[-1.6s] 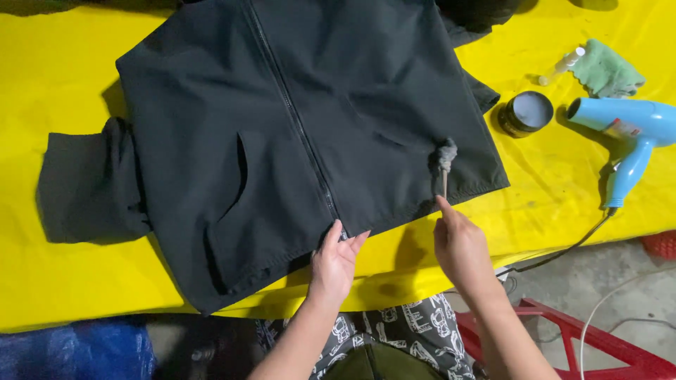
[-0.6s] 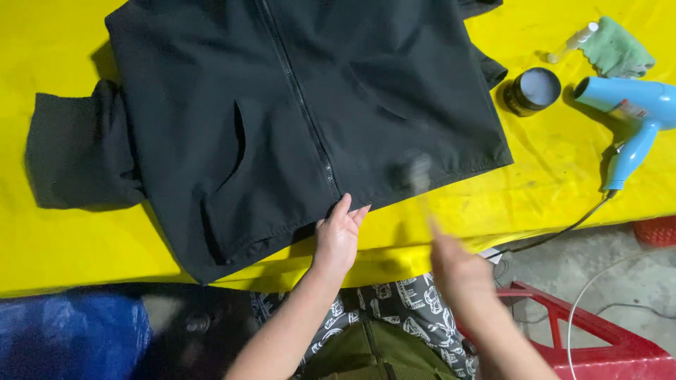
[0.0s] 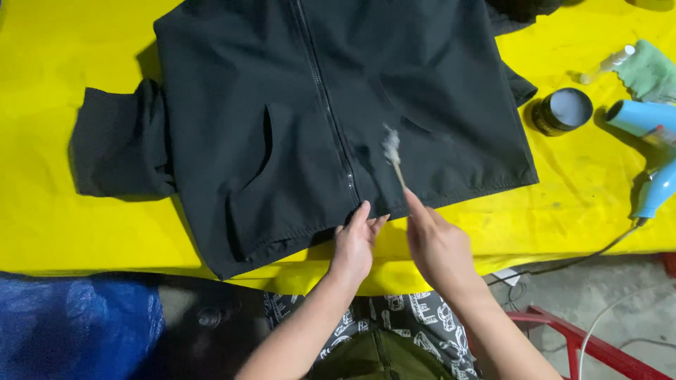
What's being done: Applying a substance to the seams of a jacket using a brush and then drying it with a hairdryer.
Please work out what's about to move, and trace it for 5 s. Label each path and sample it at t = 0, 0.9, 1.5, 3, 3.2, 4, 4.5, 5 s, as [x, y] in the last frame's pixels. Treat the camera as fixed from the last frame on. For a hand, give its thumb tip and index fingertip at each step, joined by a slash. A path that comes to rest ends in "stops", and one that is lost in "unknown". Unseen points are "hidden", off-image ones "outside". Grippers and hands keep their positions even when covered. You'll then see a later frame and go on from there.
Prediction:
black zip-up jacket: [330, 111] [326, 100] [328, 98] [325, 103] [322, 98] [311, 98] [308, 99] [300, 105]
stick brush with gray cloth tip: [401, 179] [386, 146] [469, 186] [374, 101] [340, 138] [319, 101] [276, 213] [319, 142]
left hand: [364, 209]/[371, 210] [362, 200]/[355, 204] [364, 196]/[369, 191] [349, 205]/[365, 197] [347, 203]/[365, 196] [245, 234]/[273, 237] [243, 231]/[263, 222] [236, 232]/[255, 236]
right hand: [411, 225]/[403, 191] [393, 190]/[387, 156] [464, 225]/[468, 196] [402, 117]/[390, 105] [374, 145]/[355, 135] [351, 115]/[342, 114] [311, 221]/[300, 212] [351, 166]/[349, 155]

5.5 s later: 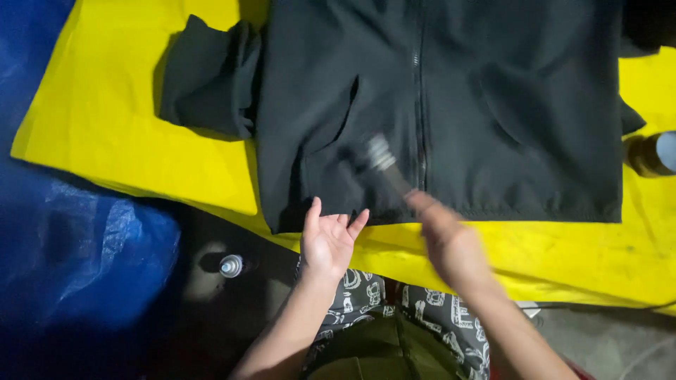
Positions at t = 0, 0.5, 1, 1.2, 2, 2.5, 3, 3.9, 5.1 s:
black zip-up jacket: [420, 90] [428, 96] [431, 99] [425, 96] [429, 83] [421, 86] [425, 83] [418, 78] [428, 86]
stick brush with gray cloth tip: [399, 184] [386, 229] [388, 214] [460, 172] [448, 105] [361, 189] [370, 149] [380, 184] [454, 145]
left hand: [317, 194]/[337, 190] [334, 202]/[350, 217] [372, 205]/[375, 224] [368, 207]/[380, 207] [378, 194]/[393, 212] [329, 201]/[354, 201] [310, 201]/[330, 211] [323, 179]/[343, 191] [387, 200]/[395, 203]
right hand: [420, 223]/[410, 201] [408, 281]/[394, 255] [425, 257]/[416, 225] [485, 211]/[477, 185] [477, 129]/[468, 123] [391, 200]/[387, 193] [398, 158]/[390, 155] [415, 205]/[407, 195] [491, 162]/[483, 164]

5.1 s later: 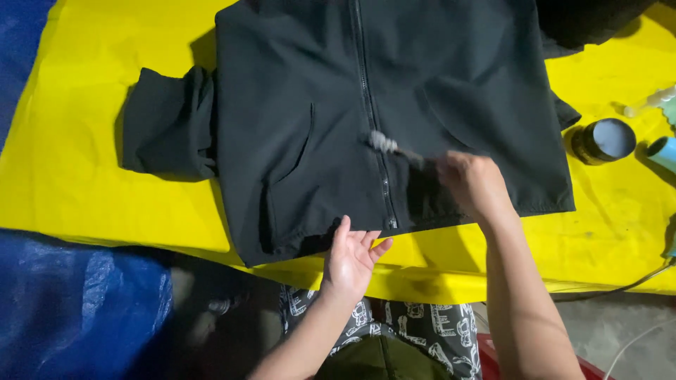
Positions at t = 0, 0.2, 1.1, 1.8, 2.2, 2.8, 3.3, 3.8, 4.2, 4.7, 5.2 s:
black zip-up jacket: [372, 109] [375, 107] [373, 113] [372, 114] [373, 112] [382, 109] [419, 94] [382, 108] [378, 118] [364, 110] [358, 113]
stick brush with gray cloth tip: [412, 157] [402, 119] [414, 178] [433, 246] [422, 193] [580, 179] [594, 213] [593, 221] stops
blue hairdryer: [664, 154] [664, 154] [664, 154] [664, 154] [664, 154] [664, 154] [664, 154] [664, 154] outside [538, 136] [464, 122]
left hand: [348, 220]/[360, 221] [351, 218]/[363, 219] [349, 222]/[365, 228] [353, 220]/[364, 212] [351, 218]/[363, 217] [364, 188]/[381, 202] [352, 124]/[377, 104] [363, 193]/[372, 176] [356, 196]/[362, 185] [355, 197]/[370, 199] [353, 196]/[372, 199]
right hand: [440, 171]/[434, 173] [430, 130]/[425, 129] [444, 196]/[434, 194] [466, 266]/[455, 251] [451, 212]/[440, 202] [581, 222]/[595, 194] [601, 251]/[603, 230] outside [655, 213]/[667, 208] [499, 197]/[511, 180] [451, 164]/[461, 152]

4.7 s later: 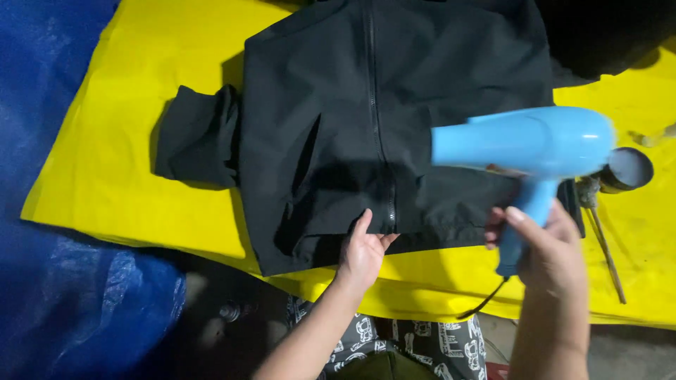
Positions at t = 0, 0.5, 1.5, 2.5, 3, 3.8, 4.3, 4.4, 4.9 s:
black zip-up jacket: [378, 125] [372, 126] [376, 134] [380, 154] [386, 157] [382, 147] [388, 144] [386, 140] [394, 139]
blue hairdryer: [539, 153] [471, 136] [416, 81] [389, 99] [397, 111] [503, 141] [505, 156] [497, 158] outside
left hand: [366, 206]/[381, 209] [364, 204]/[382, 209] [368, 213]/[353, 193] [334, 204]/[353, 186] [333, 194]/[351, 176] [363, 249]/[367, 246] [373, 143]/[368, 145] [379, 137]/[370, 139] [363, 101]/[360, 97]
right hand: [506, 213]/[518, 197] [458, 177]/[468, 166] [411, 130]/[443, 113] [403, 141]/[415, 134] [425, 166]/[431, 152] [498, 191]/[508, 170] [516, 198]/[501, 186] [506, 202]/[493, 186] outside

